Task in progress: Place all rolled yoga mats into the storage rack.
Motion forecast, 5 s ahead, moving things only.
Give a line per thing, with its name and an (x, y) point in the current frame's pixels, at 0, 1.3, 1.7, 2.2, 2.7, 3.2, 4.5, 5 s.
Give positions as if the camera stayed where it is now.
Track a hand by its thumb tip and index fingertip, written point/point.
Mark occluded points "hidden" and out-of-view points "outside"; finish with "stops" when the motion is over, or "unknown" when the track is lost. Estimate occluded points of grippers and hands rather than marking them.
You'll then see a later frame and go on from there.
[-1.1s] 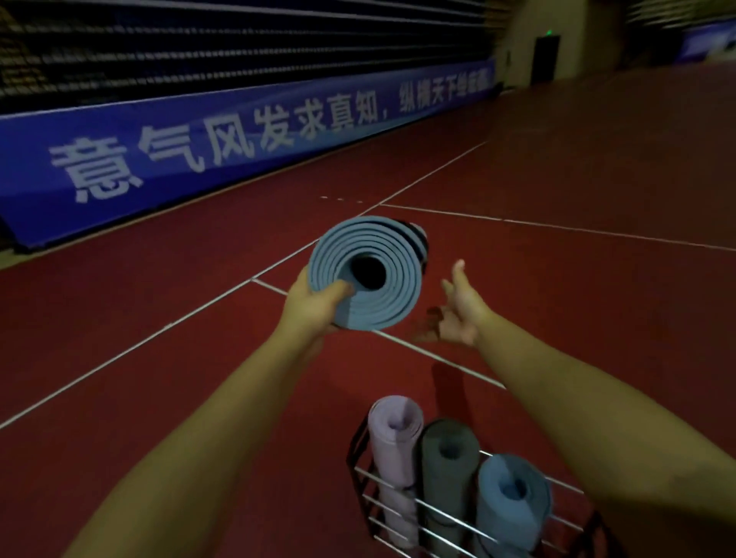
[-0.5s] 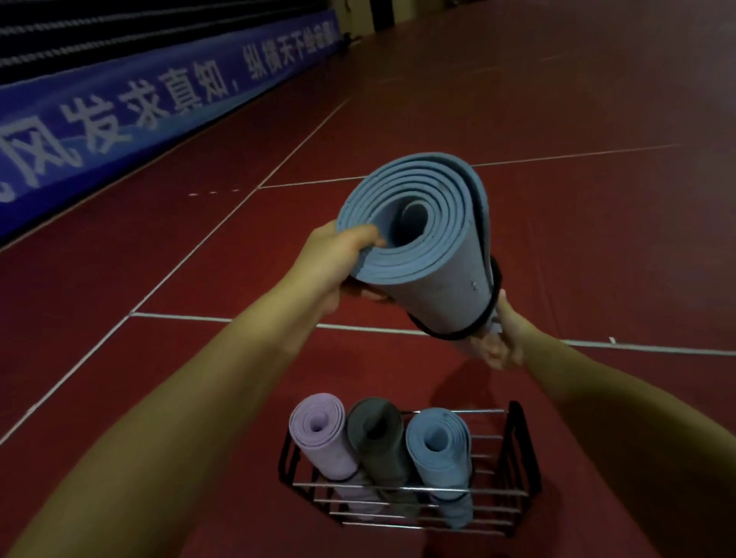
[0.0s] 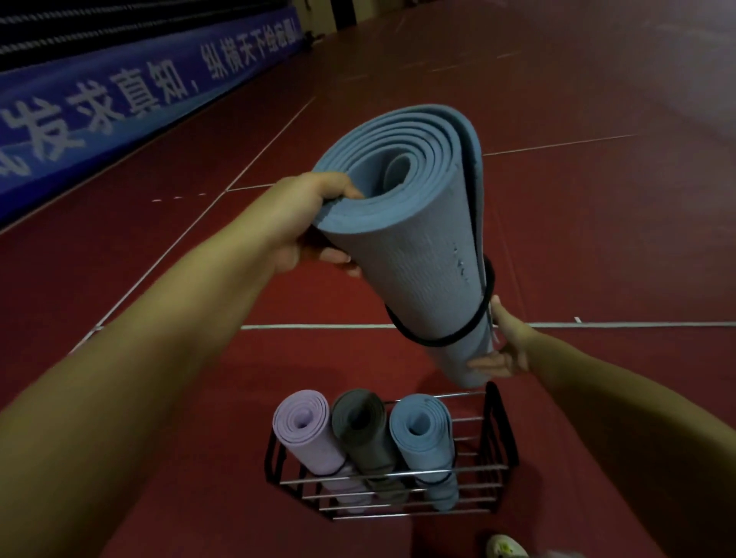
rolled blue yoga mat with black strap: (423, 247) (439, 282) (444, 270) (452, 307) (465, 317) (466, 343) (482, 369) (478, 398)
left hand: (359, 202)/(368, 213) (406, 212)/(409, 226) (413, 191)/(416, 204) (440, 260)/(434, 258) (466, 265)/(461, 263) (449, 312)/(450, 307) (468, 357)/(454, 351) (468, 380)/(459, 374)
right hand: (494, 292)/(490, 323) (486, 347)/(487, 373) (495, 347)/(488, 382) (496, 375)/(484, 406) (498, 396)/(494, 423) (498, 391)/(490, 419) (503, 393)/(498, 389) (506, 416)/(501, 418)

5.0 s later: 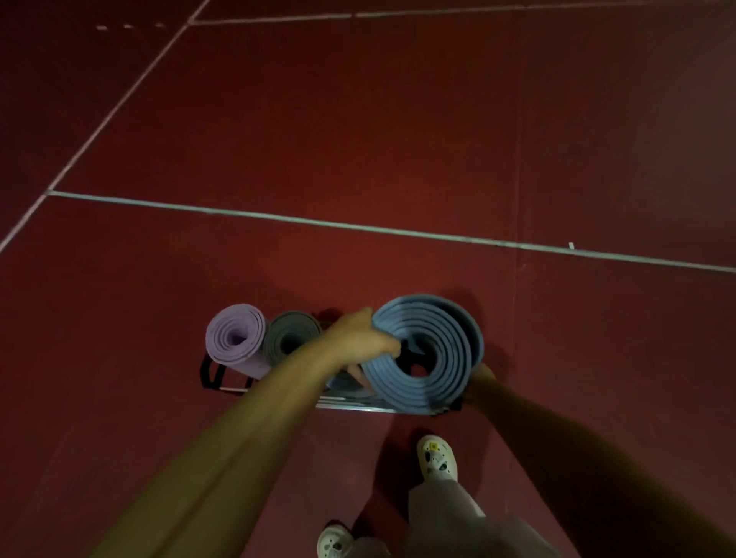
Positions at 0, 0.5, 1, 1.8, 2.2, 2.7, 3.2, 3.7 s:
rolled blue yoga mat with black strap: (422, 353) (433, 338) (414, 331) (428, 370) (427, 368) (424, 382) stops
left hand: (399, 354)/(394, 338) (413, 339)/(413, 331) (400, 333)/(402, 322) (415, 360)/(382, 341) (392, 351)/(387, 361) (364, 365)/(346, 361) (359, 368)/(341, 371) (223, 341)/(217, 365)
right hand: (450, 372)/(444, 374) (470, 346)/(462, 347) (434, 279)/(427, 290) (429, 364)/(435, 324) (432, 358)/(419, 316) (414, 352)/(406, 327) (410, 360)/(392, 331) (302, 343)/(320, 321)

